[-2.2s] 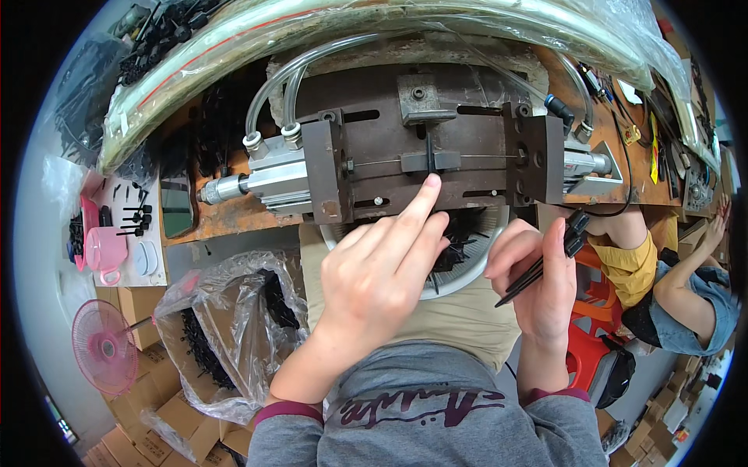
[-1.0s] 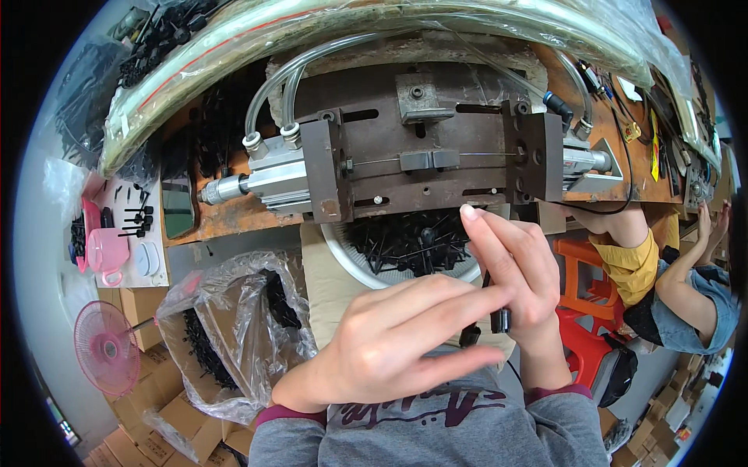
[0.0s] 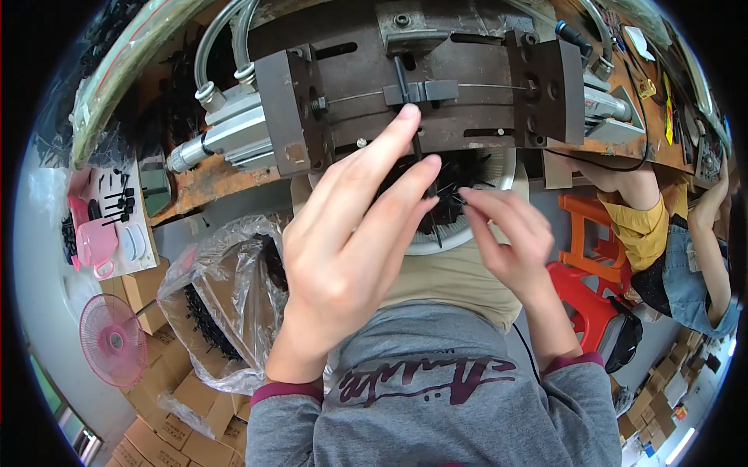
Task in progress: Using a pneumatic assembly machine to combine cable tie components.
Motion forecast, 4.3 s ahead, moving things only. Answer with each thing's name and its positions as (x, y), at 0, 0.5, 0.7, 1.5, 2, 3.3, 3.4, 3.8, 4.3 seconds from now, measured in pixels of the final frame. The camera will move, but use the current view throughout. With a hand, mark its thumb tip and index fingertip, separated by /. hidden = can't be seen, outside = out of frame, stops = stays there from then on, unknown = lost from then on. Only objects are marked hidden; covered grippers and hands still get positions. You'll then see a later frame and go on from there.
black plastic tie with knob head: (411, 117) (421, 84) (419, 83) (420, 83) (419, 82) (450, 267) (453, 268) (465, 274) (469, 277)
black plastic tie with knob head: hidden hidden hidden (450, 255) (469, 254) (548, 237) (554, 237) (568, 250) (561, 258)
left hand: (415, 199)/(425, 161) (426, 176)/(431, 148) (427, 173)/(430, 147) (425, 171)/(428, 146) (428, 171)/(429, 147) (425, 325)/(435, 302) (426, 331)/(435, 308) (432, 339)/(439, 313) unknown
right hand: (471, 209)/(470, 194) (411, 231)/(413, 229) (406, 225)/(407, 225) (444, 257)/(447, 251) (467, 267)/(466, 259) (474, 218)/(456, 218) (487, 208)/(466, 210) (501, 214)/(468, 223) (492, 223)/(467, 227)

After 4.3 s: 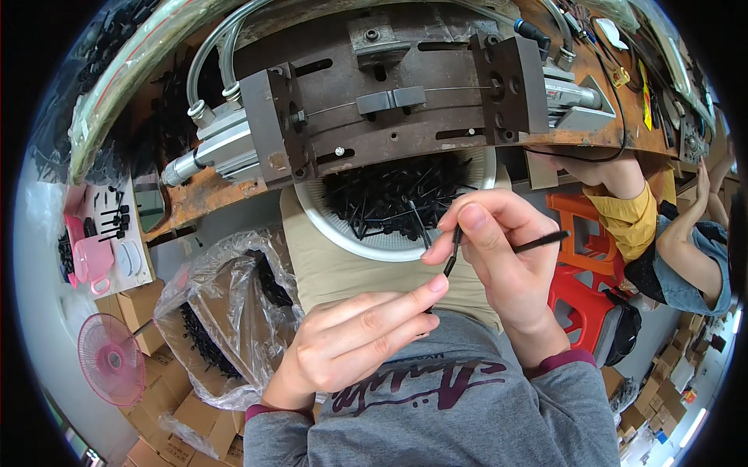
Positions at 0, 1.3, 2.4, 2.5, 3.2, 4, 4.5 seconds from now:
black plastic tie with knob head: (448, 269) (443, 246) (389, 87) (390, 88) (387, 249) (389, 330) (393, 364)
black plastic tie with knob head: (536, 243) (515, 227) (491, 219) (486, 220) (436, 236) (428, 272) (444, 278)
black plastic tie with knob head: hidden hidden hidden hidden hidden (501, 229) (524, 240)
right hand: (464, 215)/(442, 222) (443, 242)/(431, 238) (456, 221)/(459, 212) (453, 223)/(458, 214) (425, 239)/(433, 231) (455, 230)/(442, 229) (473, 218)/(460, 223)

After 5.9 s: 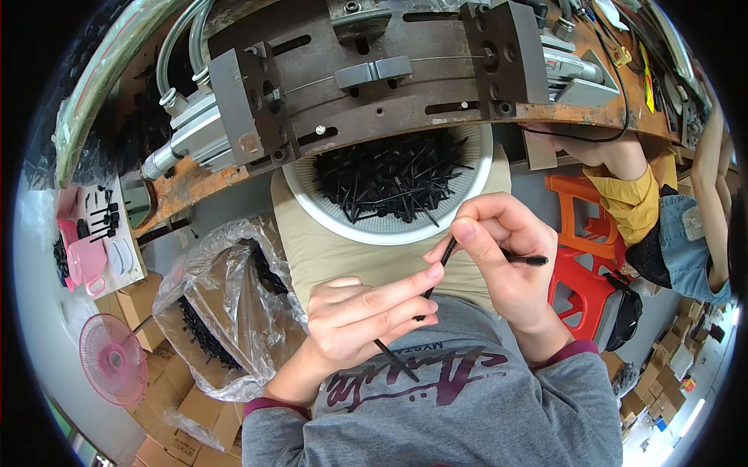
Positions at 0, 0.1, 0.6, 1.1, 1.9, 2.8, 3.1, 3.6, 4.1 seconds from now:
black plastic tie with knob head: (392, 356) (391, 356) (377, 353) (380, 352) hidden (410, 173) (375, 248) (375, 223) (381, 231)
black plastic tie with knob head: (437, 273) (437, 273) (436, 259) (434, 246) (375, 67) (367, 62) (403, 169) hidden hidden
black plastic tie with knob head: (522, 259) (522, 259) (527, 224) (531, 208) (515, 213) (493, 222) (497, 223) (454, 183) hidden
left hand: (429, 325)/(426, 300) (428, 325)/(425, 300) (426, 324)/(416, 299) (420, 305)/(423, 288) (399, 156)/(391, 134) (390, 154)/(381, 129) (407, 225)/(393, 178) (378, 221)/(411, 230) (381, 226)/(417, 233)
right hand: (456, 223)/(450, 224) (455, 226)/(450, 224) (447, 237)/(438, 224) (454, 227)/(442, 215) (495, 203)/(455, 201) (483, 213)/(420, 197) (490, 212)/(422, 195) (450, 204)/(424, 184) (431, 206)/(431, 166)

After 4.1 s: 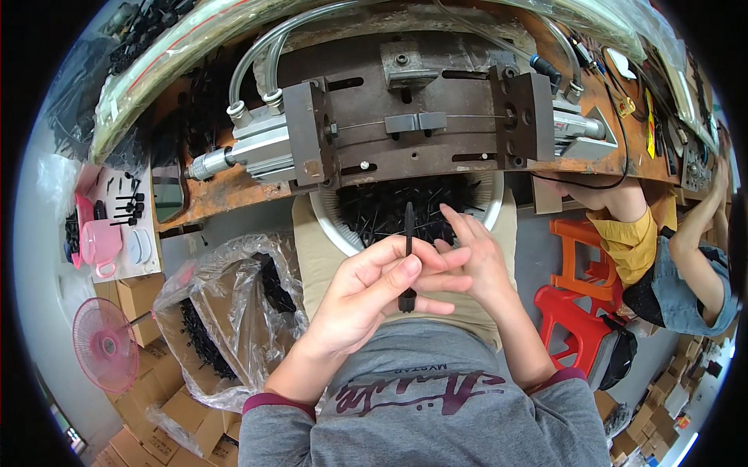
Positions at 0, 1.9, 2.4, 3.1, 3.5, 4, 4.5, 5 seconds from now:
black plastic tie with knob head: (408, 257) (438, 266) (437, 159) (418, 116) (415, 114) (414, 114) hidden hidden
black plastic tie with knob head: hidden outside (480, 90) (562, 159) (505, 156) (475, 163) (415, 114) (408, 105)
left hand: (409, 252)/(437, 261) (434, 280)/(444, 238) (438, 233)/(438, 198) (421, 197)/(420, 170) (418, 196)/(419, 170) (419, 197)/(420, 171) (416, 285)/(421, 261) (424, 288)/(427, 260)
right hand: (444, 242)/(448, 205) outside (489, 162)/(478, 118) (517, 201)/(552, 152) (482, 219)/(497, 189) (471, 224)/(478, 199) (433, 199)/(430, 178) (426, 147)/(438, 127)

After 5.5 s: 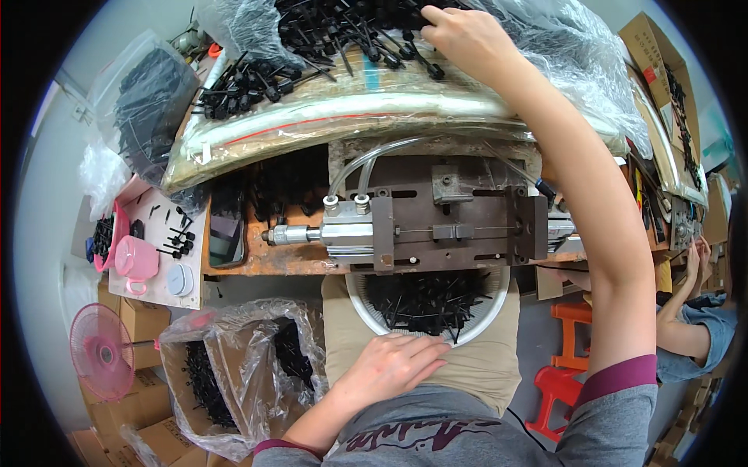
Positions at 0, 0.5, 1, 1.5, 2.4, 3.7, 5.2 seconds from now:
black plastic tie with knob head: hidden (454, 254) (470, 306) (476, 317) (474, 330) (465, 311) (458, 216)
left hand: (441, 363)/(444, 349) (436, 329)/(421, 289) (455, 361)/(462, 337) (457, 373)/(457, 353) (453, 378)/(456, 356) (446, 360)/(456, 341) (458, 279)/(457, 265)
right hand: (434, 42)/(440, 41) (465, 229)/(455, 224) (486, 271)/(469, 272) (504, 271)/(481, 274) (501, 296)/(480, 294) (488, 314)/(481, 301) (531, 250)/(525, 231)

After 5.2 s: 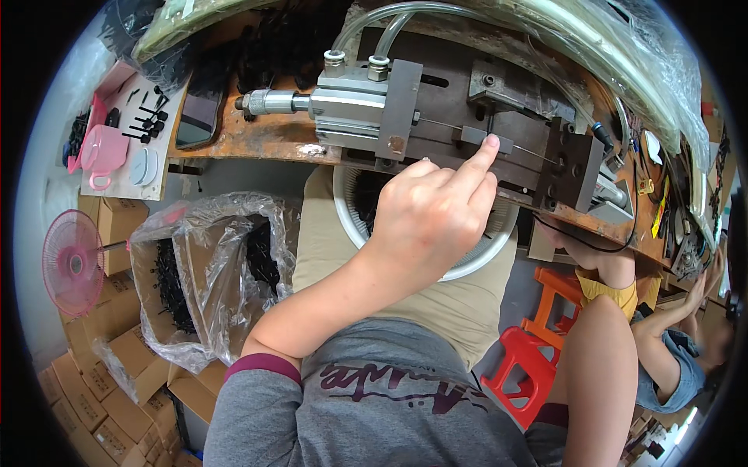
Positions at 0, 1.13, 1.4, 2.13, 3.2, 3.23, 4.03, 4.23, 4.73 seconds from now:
black plastic tie with knob head: (490, 127) (486, 126) (496, 136) (463, 256) (455, 283) (454, 283) (454, 281) (446, 279) (446, 275)
left hand: (471, 203)/(477, 185) (466, 202)/(472, 188) (474, 219)/(478, 200) (442, 296)/(449, 284) (430, 312)/(432, 305) (430, 312)/(432, 305) (429, 312)/(430, 306) (423, 309)/(425, 303) (427, 299)/(435, 293)
right hand: (573, 196)/(572, 172) (571, 191)/(570, 162) (570, 200)/(571, 171) (581, 209)/(580, 177) (605, 223)/(602, 185) (606, 224)/(603, 186) (625, 239)/(622, 198) (632, 232)/(623, 190) (725, 277)/(730, 223)

